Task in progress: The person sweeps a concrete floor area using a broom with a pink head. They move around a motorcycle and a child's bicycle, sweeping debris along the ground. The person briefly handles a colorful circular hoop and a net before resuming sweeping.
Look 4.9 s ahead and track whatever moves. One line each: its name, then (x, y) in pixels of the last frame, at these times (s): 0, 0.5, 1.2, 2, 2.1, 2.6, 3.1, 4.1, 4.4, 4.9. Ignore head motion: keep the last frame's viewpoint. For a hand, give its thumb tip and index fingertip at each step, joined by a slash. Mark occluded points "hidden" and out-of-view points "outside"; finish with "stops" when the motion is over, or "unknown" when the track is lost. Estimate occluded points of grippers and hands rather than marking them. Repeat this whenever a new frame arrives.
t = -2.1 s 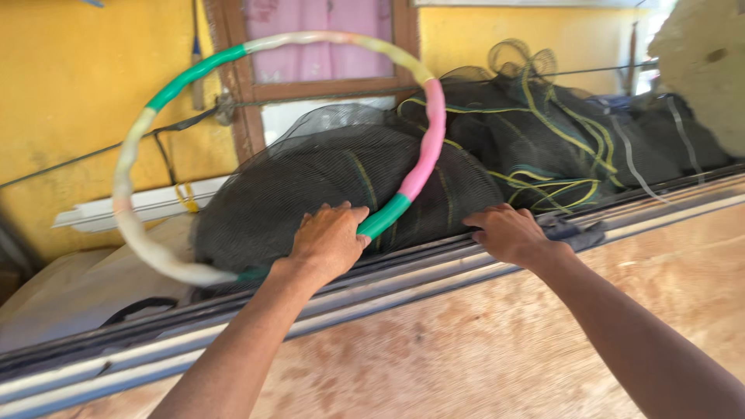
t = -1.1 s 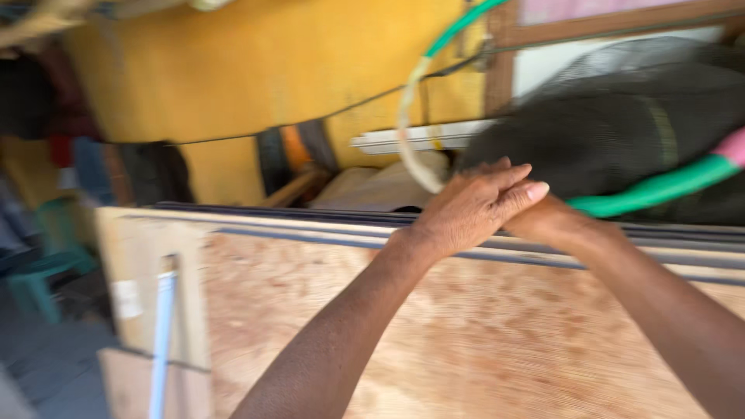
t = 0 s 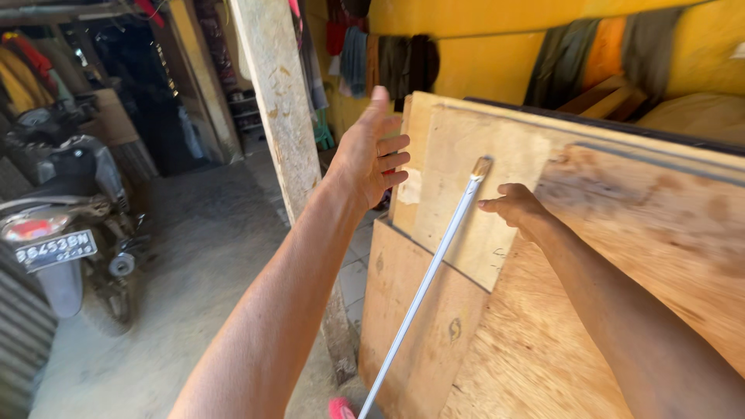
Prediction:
broom with pink head and blue-white handle: (421, 293) (426, 275) (358, 273) (297, 352) (302, 378) (251, 397) (257, 385) outside outside outside
left hand: (379, 92)/(394, 120) (427, 151)/(413, 157) (408, 208)/(404, 181) (315, 313)/(340, 301) (306, 320)/(334, 306) (214, 265)/(234, 269) (183, 321)/(217, 312) (150, 356)/(174, 352) (163, 403)/(195, 400) outside
right hand: (479, 204)/(502, 190) (453, 218)/(463, 221) (379, 248)/(380, 250) (300, 358)/(302, 351) (306, 388)/(309, 378) outside/(296, 407) (263, 412)/(277, 407) outside outside outside

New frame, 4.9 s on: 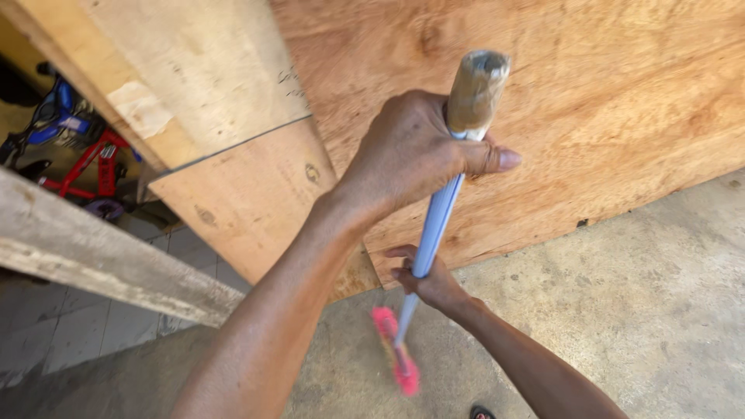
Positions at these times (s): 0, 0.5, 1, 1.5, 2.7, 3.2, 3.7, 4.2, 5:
broom with pink head and blue-white handle: (428, 247) (579, 210) (591, 174) (720, 191) outside outside outside outside outside
left hand: (511, 170)/(486, 161) (604, 158)/(592, 150) (737, 59)/(710, 60) outside outside outside outside outside outside
right hand: (393, 273)/(389, 258) (553, 228)/(548, 214) (527, 216)/(518, 211) (653, 214)/(648, 209) (733, 343)/(739, 351) outside outside outside outside

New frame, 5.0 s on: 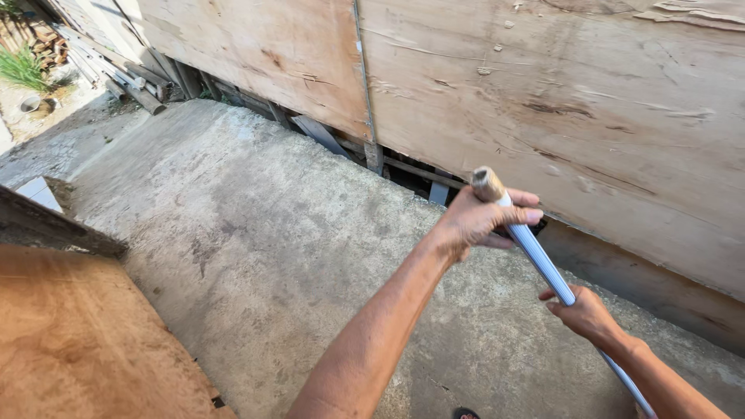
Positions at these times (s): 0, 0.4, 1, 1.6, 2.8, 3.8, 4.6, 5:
broom with pink head and blue-white handle: (554, 279) (475, 199) (562, 204) (403, 155) (240, 124) (221, 196) (148, 265) (33, 317)
left hand: (538, 215)/(534, 202) (542, 112)/(528, 106) (573, 125)/(563, 121) (434, 90)/(429, 86) (198, 22)/(183, 27) (152, 134)/(151, 154) (75, 228)/(74, 234) outside
right hand: (547, 306)/(540, 300) (440, 230)/(435, 226) (547, 239)/(541, 233) (381, 188)/(378, 185) (251, 176)/(247, 178) (247, 231)/(243, 236) (188, 291)/(187, 295) (113, 343)/(111, 349)

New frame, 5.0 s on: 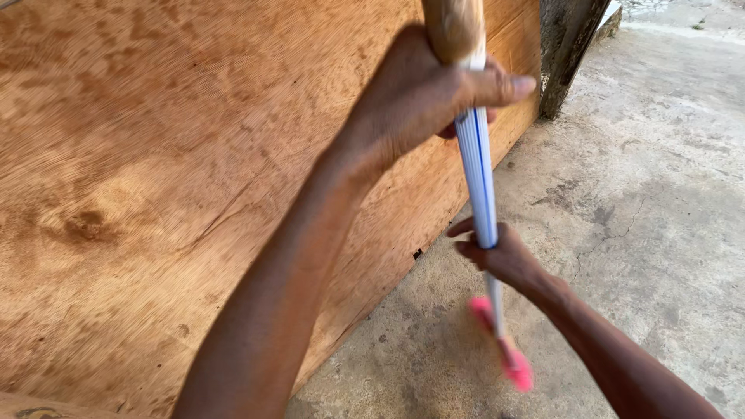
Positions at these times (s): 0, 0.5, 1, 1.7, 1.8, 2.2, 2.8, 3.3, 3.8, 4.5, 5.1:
broom with pink head and blue-white handle: (483, 212) (539, 172) (556, 127) (563, 139) (551, 127) (535, 138) (735, 62) outside outside outside outside
left hand: (516, 95)/(486, 101) (592, 88)/(577, 87) outside (594, 71)/(584, 65) (578, 31)/(561, 31) (637, 33)/(607, 38) outside outside outside unknown
right hand: (462, 250)/(456, 245) (505, 214)/(497, 211) (509, 184)/(500, 179) (537, 173)/(530, 171) (526, 172)/(519, 170) (484, 191)/(472, 187) (664, 113)/(657, 108) outside (712, 405)/(734, 406) outside outside

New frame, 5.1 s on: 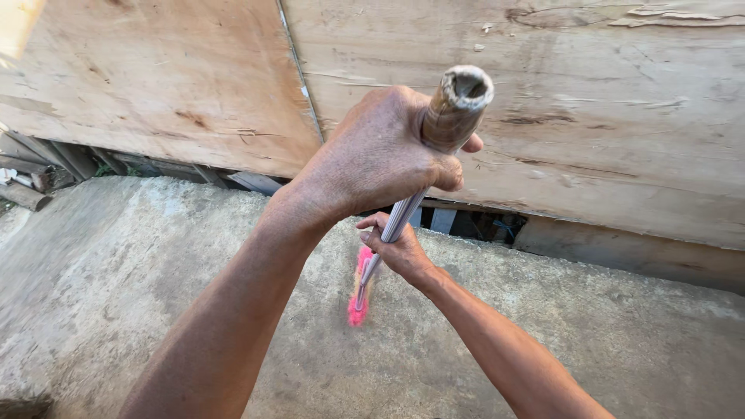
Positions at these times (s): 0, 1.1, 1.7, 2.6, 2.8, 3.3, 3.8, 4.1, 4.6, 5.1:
broom with pink head and blue-white handle: (396, 223) (334, 123) (518, 174) (449, 83) (446, 84) (405, 83) (412, 72) (410, 90) (383, 87) (277, 72)
left hand: (461, 182)/(484, 145) (356, 68)/(370, 48) (494, 110)/(499, 110) (478, 1)/outside (471, 11)/(478, 6) (442, 24)/(455, 11) outside (444, 21)/(453, 12) (399, 23)/(408, 11) (276, 4)/outside
right hand: (361, 235)/(358, 229) (323, 149)/(321, 141) (518, 207)/(513, 203) (421, 122)/(419, 119) (418, 122)/(415, 121) (375, 114)/(374, 111) (399, 117)/(394, 113) (381, 126)/(379, 122) (362, 123)/(360, 121) (267, 109)/(265, 104)

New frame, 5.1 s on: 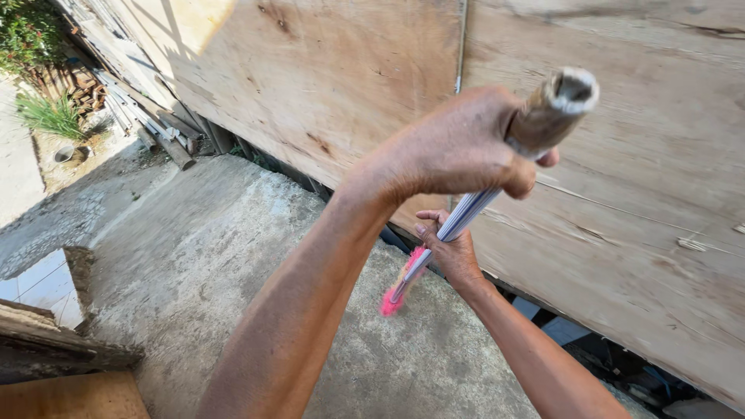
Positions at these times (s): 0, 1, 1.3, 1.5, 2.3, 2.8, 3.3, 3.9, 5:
broom with pink head and blue-white handle: (459, 219) (412, 171) (439, 144) (443, 140) (417, 144) (294, 252) (258, 277) (213, 369) (182, 342)
left hand: (525, 185)/(554, 159) (435, 108)/(443, 101) (478, 73)/(480, 68) (488, 70)/(487, 64) (451, 77)/(453, 70) (272, 122)/(260, 134) (191, 241)/(190, 243) (186, 261)/(168, 284) (147, 257)/(135, 276)
right hand: (417, 226)/(416, 216) (393, 194)/(393, 194) (411, 177)/(410, 175) (414, 174)/(414, 172) (389, 169)/(389, 163) (286, 296)/(277, 280) (276, 283)/(270, 273) (218, 412)/(212, 408) (204, 391)/(196, 391)

